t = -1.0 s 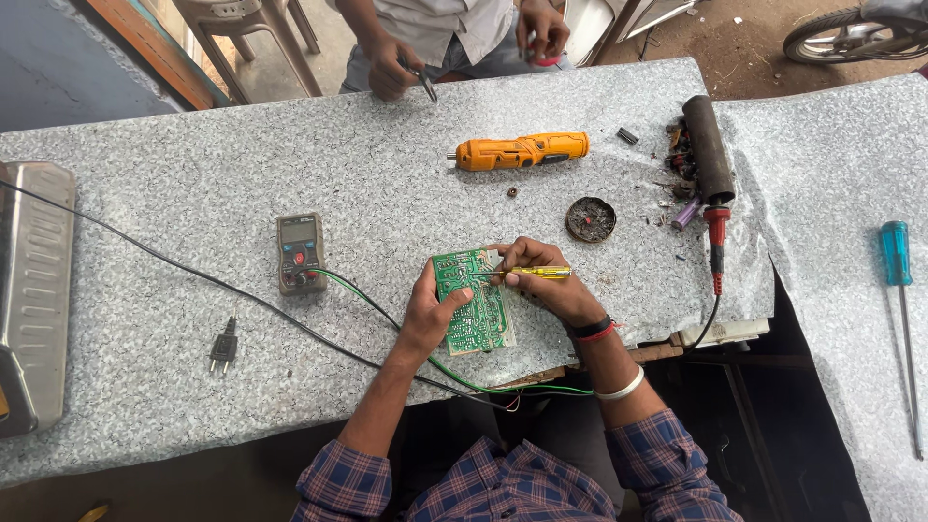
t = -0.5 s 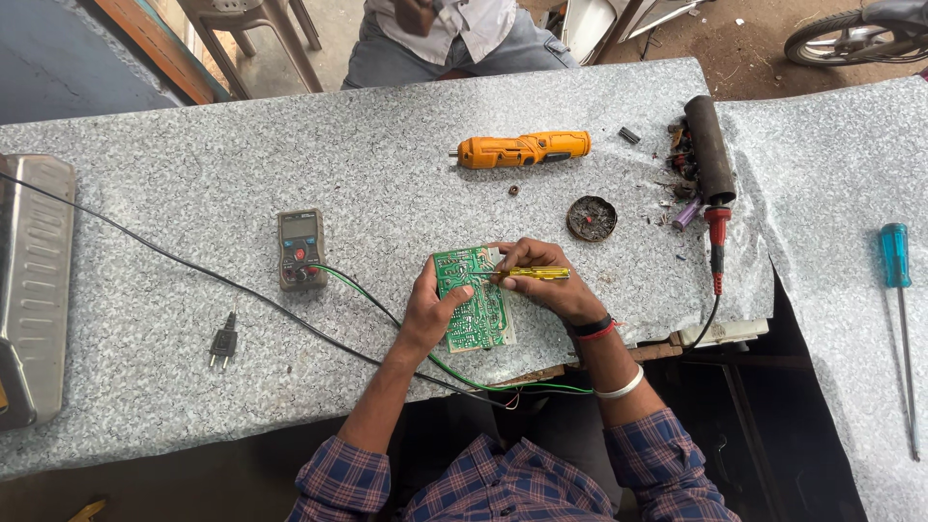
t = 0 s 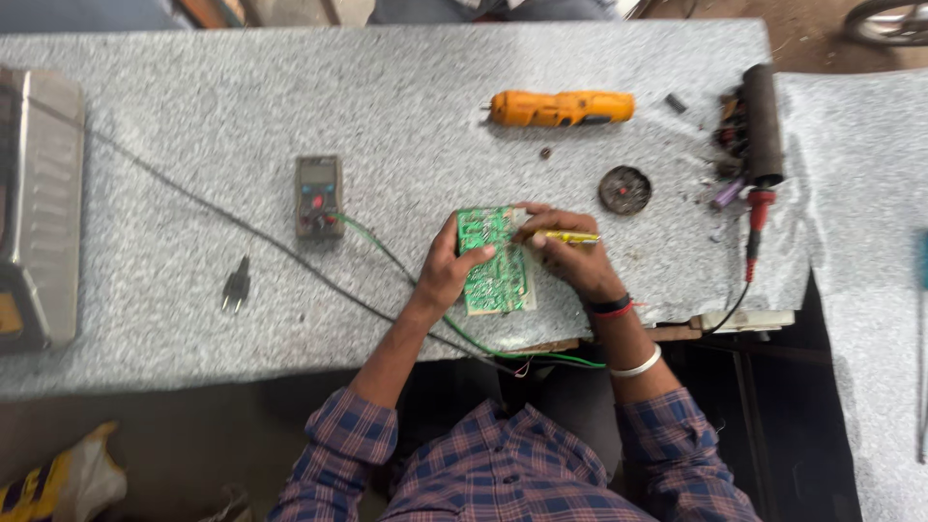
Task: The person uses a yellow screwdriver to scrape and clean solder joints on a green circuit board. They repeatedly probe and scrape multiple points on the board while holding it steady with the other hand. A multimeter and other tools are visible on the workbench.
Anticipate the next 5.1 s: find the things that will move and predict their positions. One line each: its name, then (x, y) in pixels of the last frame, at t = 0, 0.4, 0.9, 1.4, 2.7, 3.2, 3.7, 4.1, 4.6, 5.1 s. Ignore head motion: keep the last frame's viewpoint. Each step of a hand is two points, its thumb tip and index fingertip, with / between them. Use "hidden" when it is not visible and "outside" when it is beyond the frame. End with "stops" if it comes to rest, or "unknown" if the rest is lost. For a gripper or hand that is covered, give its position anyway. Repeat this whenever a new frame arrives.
green circuit board: (494, 261) (500, 257) (497, 251) (496, 255) (489, 252) (487, 255) (480, 258) (468, 258) stops
small yellow screwdriver: (558, 236) (548, 230) (539, 225) (552, 239) (549, 241) (540, 216) (516, 233) (541, 215) (532, 206) (527, 193)
left hand: (490, 248)/(487, 223) (490, 245)/(487, 221) (486, 232)/(482, 208) (487, 237)/(481, 210) (479, 234)/(473, 210) (479, 249)/(460, 195) (478, 260)/(441, 189) (544, 287)/(548, 236) (579, 230)/(588, 210) (554, 255)/(563, 233)
right hand: (534, 241)/(521, 235) (523, 227)/(514, 224) (508, 215)/(492, 216) (525, 219)/(511, 219) (519, 227)/(508, 228) (526, 212)/(533, 180) (542, 231)/(523, 203) (535, 224)/(533, 220) (514, 220)/(524, 218) (522, 220)/(525, 207)

